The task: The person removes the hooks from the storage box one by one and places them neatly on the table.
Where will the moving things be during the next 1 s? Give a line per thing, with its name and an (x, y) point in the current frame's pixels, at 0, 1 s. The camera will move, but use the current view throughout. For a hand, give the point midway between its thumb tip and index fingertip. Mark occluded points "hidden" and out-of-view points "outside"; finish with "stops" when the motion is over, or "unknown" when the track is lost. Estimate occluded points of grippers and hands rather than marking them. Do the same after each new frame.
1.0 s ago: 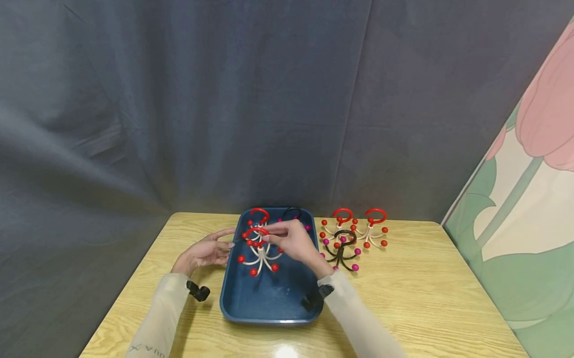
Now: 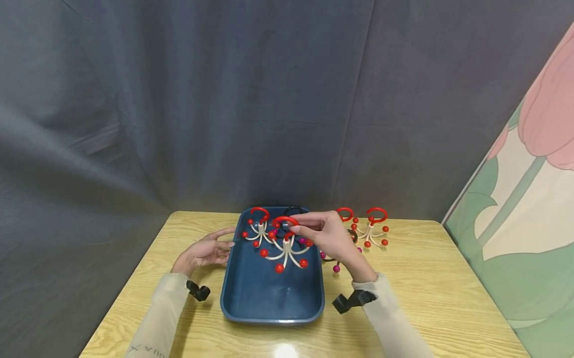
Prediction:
white hook with red ring and red ball tips: (286, 245) (346, 238)
right hand: (297, 226) (365, 216)

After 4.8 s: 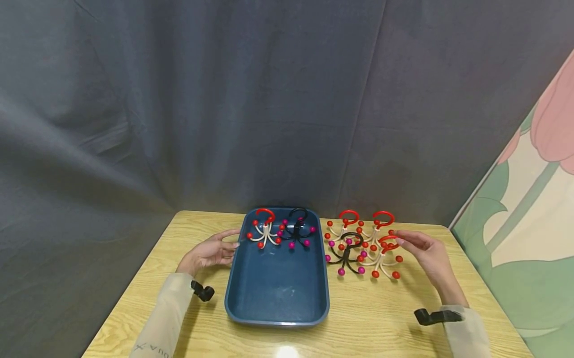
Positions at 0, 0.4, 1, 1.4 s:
right hand: (404, 236) (399, 227) (371, 214) (349, 213)

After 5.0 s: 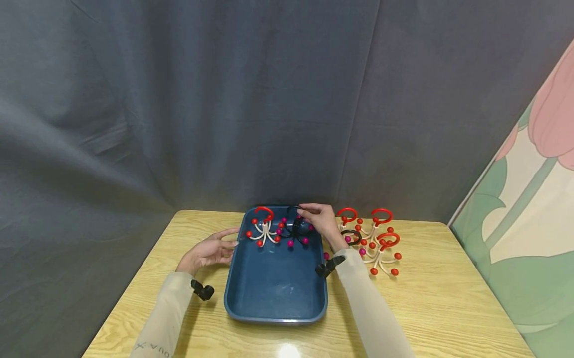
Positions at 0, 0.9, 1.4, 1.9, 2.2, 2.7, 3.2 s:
black hook with magenta ball tips: (296, 226) (297, 225) (297, 223) (297, 219) (299, 217) (301, 212) (310, 212)
right hand: (305, 209) (305, 209) (304, 207) (305, 203) (307, 199) (310, 193) (322, 192)

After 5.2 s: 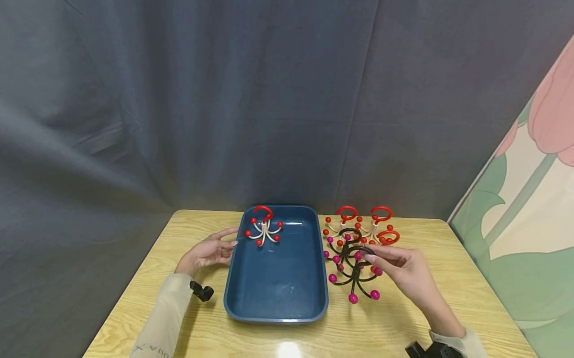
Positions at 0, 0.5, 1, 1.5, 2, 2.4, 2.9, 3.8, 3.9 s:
right hand: (372, 253) (371, 262) (367, 262) (365, 259) (365, 256) (366, 256) (366, 256) (359, 238) (356, 235)

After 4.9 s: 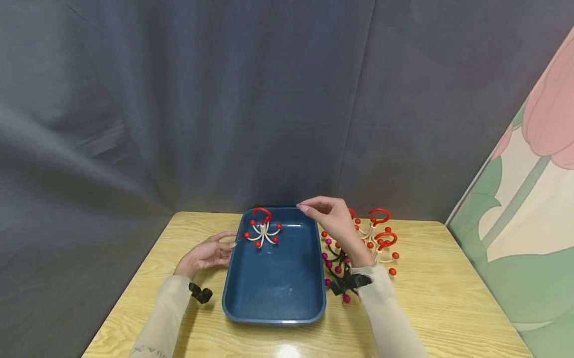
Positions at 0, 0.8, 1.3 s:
right hand: (306, 207) (287, 200) (282, 202)

